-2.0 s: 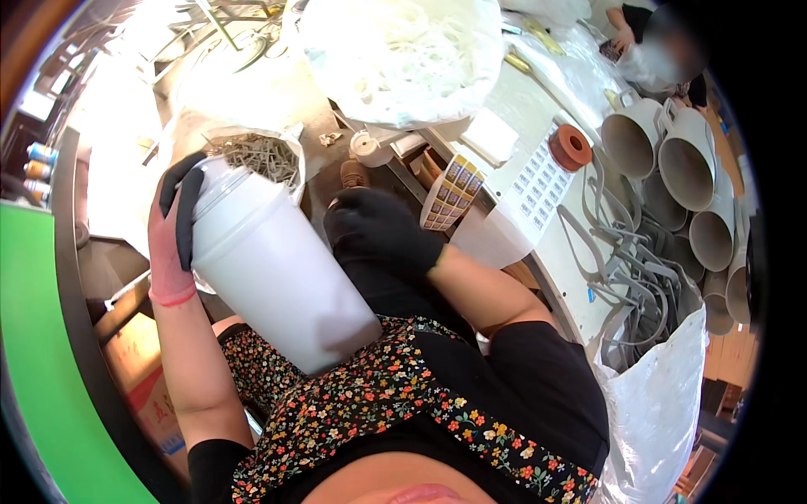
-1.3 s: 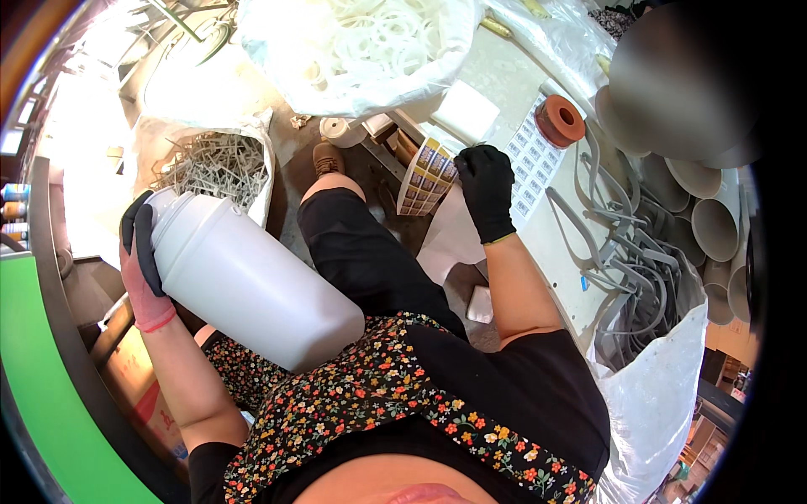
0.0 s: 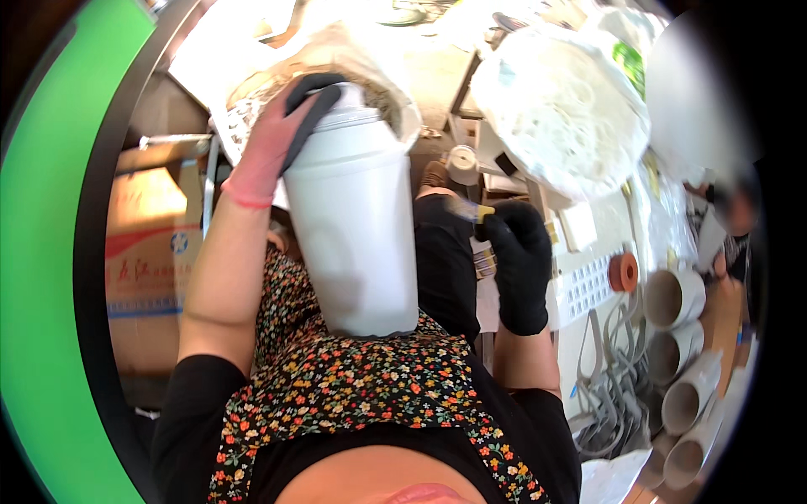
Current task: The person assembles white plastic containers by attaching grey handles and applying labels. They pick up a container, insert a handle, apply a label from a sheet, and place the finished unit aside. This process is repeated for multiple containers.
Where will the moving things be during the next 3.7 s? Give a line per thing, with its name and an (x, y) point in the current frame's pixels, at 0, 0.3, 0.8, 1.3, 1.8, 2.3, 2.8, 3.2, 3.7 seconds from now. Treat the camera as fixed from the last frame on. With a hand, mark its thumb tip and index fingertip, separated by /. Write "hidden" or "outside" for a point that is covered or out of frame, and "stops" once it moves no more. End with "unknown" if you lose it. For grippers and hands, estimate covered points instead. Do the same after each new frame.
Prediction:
white plastic jug shell: (353, 214) (346, 222) (349, 232) (343, 235) (357, 232) (348, 186) (355, 198) (359, 209) (344, 232)
gold and blue brand label: (469, 210) (371, 210) (369, 201) (371, 208) (378, 214) hidden hidden hidden hidden
grey arched handle: hidden hidden hidden hidden hidden hidden hidden (639, 320) (609, 244)
left hand: (326, 94)/(335, 83) (332, 92)/(336, 83) (358, 91)/(354, 71) (359, 207)/(382, 85) (352, 197)/(387, 99) (209, 70)/(241, 46) (300, 180)/(291, 115) (302, 201)/(289, 132) (335, 264)/(304, 165)
right hand: (489, 224)/(490, 216) (403, 211)/(400, 204) (401, 209)/(398, 200) (403, 213)/(400, 204) (400, 195)/(421, 145) (403, 204)/(426, 167) (609, 276)/(620, 271) (652, 323)/(667, 320) (644, 277)/(643, 261)

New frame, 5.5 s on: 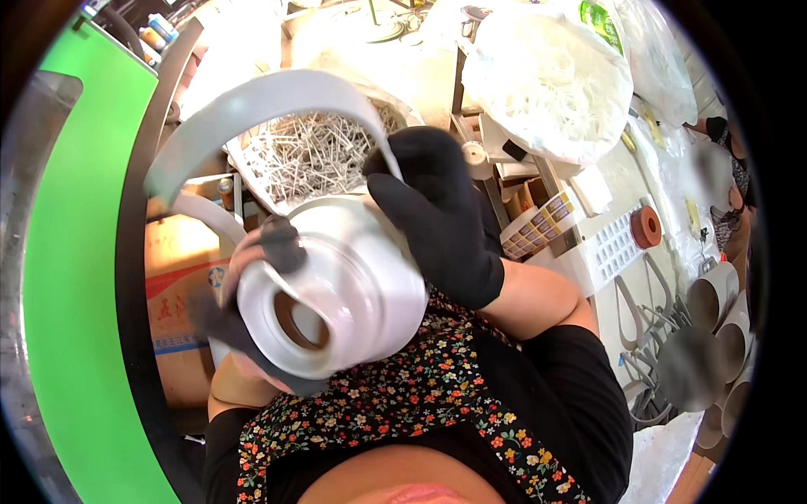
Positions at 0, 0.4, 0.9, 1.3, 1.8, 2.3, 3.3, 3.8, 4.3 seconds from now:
white plastic jug shell: (334, 283) (405, 252) (432, 262) (409, 285) (386, 245) (711, 228) (697, 236) (690, 240) (690, 240)
grey arched handle: (277, 91) (359, 80) (358, 97) (366, 45) (461, 209) hidden hidden hidden hidden
white plastic jug shell: hidden (226, 356) (226, 356) (226, 356) hidden hidden (248, 350) (214, 270) (381, 225)
left hand: (308, 354)/(273, 244) (321, 228)/(299, 186) (344, 176)/(359, 174) (302, 202)/(295, 166) (367, 199)/(383, 186) (323, 201)/(339, 192) (248, 392)/(251, 404) (228, 290)/(218, 284) (313, 270)/(320, 251)
right hand: (371, 193)/(383, 152) (460, 162)/(431, 146) (468, 173)/(436, 163) (456, 191)/(450, 160) (538, 243)/(514, 222) (712, 221)/(714, 219) (491, 195)/(487, 180) (450, 206)/(442, 191) (533, 187)/(532, 173)

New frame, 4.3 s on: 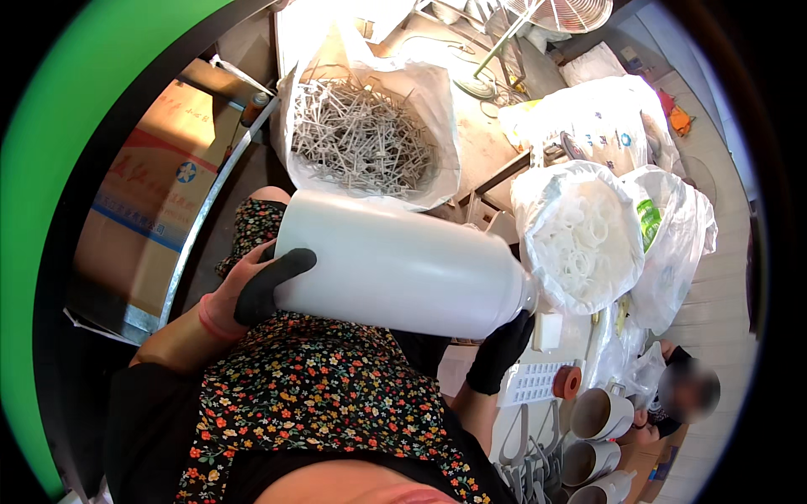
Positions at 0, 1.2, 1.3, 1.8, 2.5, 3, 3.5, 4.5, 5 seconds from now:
white plastic jug shell: (397, 267) (428, 226) (485, 189) (385, 281) (384, 294) (379, 301) (365, 292) (378, 289) (402, 312)
white sealing ring: hidden hidden hidden hidden (519, 265) (473, 272) (406, 281) hidden hidden
left hand: (304, 262)/(320, 247) (288, 193)/(294, 168) (289, 186)/(295, 152) (355, 303)/(384, 245) (353, 311)/(378, 256) (356, 329)/(385, 269) (353, 317)/(366, 245) (377, 375)/(407, 346) (385, 295)/(417, 254)
right hand: (516, 309)/(521, 296) (532, 273)/(537, 255) (503, 229)/(524, 216) (352, 309)/(365, 294) (529, 269)/(532, 263) (406, 274)/(413, 264) (395, 309)/(403, 296) (393, 372)/(386, 360) (380, 372)/(380, 363)

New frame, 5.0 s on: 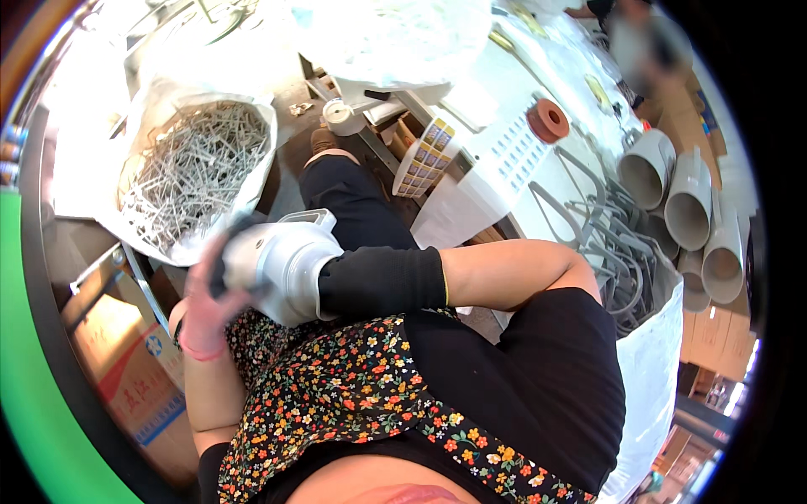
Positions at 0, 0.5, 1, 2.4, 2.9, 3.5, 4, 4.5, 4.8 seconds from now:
white plastic jug shell: (284, 267) (272, 271) (250, 231) (298, 196) (234, 234) (224, 259) (230, 259) (233, 253) (223, 246)
small white sticker: hidden hidden (502, 175) (206, 179) hidden hidden hidden hidden hidden
gold and blue brand label: hidden hidden hidden hidden hidden hidden hidden (445, 132) (413, 148)
left hand: (254, 277)/(241, 222) (208, 242)/(217, 246) (122, 213)/(139, 206) (203, 275)/(200, 246) (145, 139)/(160, 121) (96, 199)/(114, 183) (113, 197)/(125, 193) (117, 188)/(130, 182) (122, 174)/(126, 154)
right hand: (340, 315)/(333, 307) (483, 187)/(492, 171) (501, 183)/(506, 178) (303, 179)/(278, 166) (301, 187)/(290, 175) (450, 144)/(460, 130) (450, 138)/(460, 128) (453, 136)/(458, 132) (413, 147)/(416, 137)

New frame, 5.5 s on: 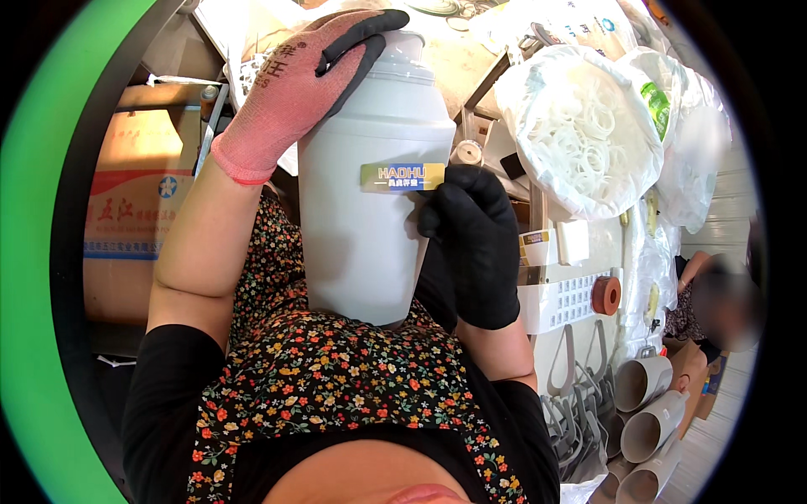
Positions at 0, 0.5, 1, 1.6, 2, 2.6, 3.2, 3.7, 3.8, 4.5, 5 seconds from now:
white plastic jug shell: (372, 186) (351, 193) (358, 197) (372, 221) (515, 219) (420, 224) (432, 203) (447, 287) (425, 284) (433, 381) (478, 407)
grey arched handle: hidden hidden hidden hidden hidden hidden (635, 327) (521, 24) (492, 26) (304, 206) (404, 34)
left hand: (396, 58)/(403, 19) (390, 65)/(399, 20) (393, 171)/(437, 39) (370, 172)/(445, 52) (150, 51)/outside (300, 172)/(291, 104) (315, 204)/(291, 115) (313, 318)/(286, 217) (313, 327)/(275, 230) (286, 335)/(247, 242) (308, 358)/(303, 132)
right hand: (448, 193)/(443, 179) (437, 209)/(436, 188) (444, 209)/(442, 191) (427, 172)/(468, 110) (433, 157)/(423, 132) (536, 266)/(530, 255) (631, 324)/(637, 324) (547, 141)/(519, 126) (513, 136)/(488, 109) (441, 231)/(442, 175) (468, 172)/(460, 128)

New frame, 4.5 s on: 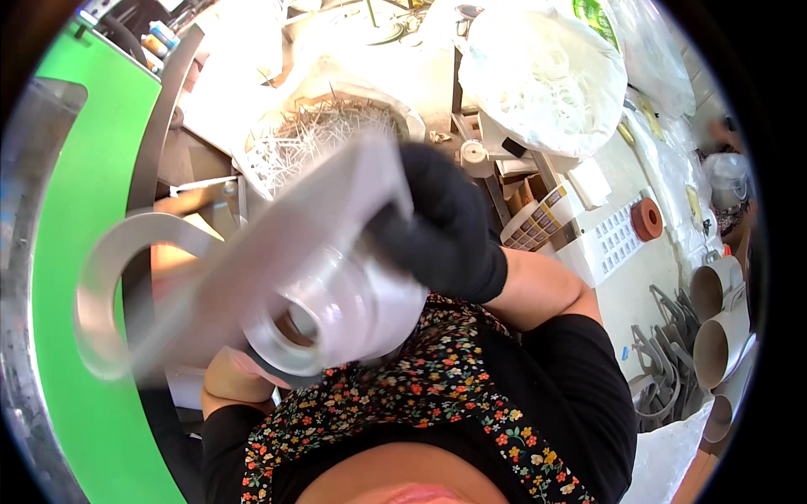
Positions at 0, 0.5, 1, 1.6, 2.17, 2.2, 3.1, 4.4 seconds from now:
white plastic jug shell: (347, 302) (343, 307) (371, 268) (363, 282) (332, 254) (345, 252) (729, 226) (677, 182)
grey arched handle: (271, 233) (308, 96) (305, 87) (297, 99) (173, 149) (186, 136) hidden hidden
white plastic jug shell: (187, 384) (187, 384) (187, 384) (187, 384) (187, 384) (187, 384) (187, 384) (205, 322)
left hand: (304, 335)/(253, 270) (324, 349)/(269, 192) (313, 226)/(322, 200) (296, 212)/(301, 175) (299, 194)/(313, 175) (307, 191)/(322, 173) (282, 227)/(299, 214) (232, 369)/(238, 361)
right hand: (373, 215)/(352, 178) (406, 166)/(392, 137) (420, 173)/(394, 160) (411, 183)/(375, 190) (455, 198)/(446, 173) (457, 202)/(442, 179) (712, 209)/(712, 203) (459, 206)/(452, 195)

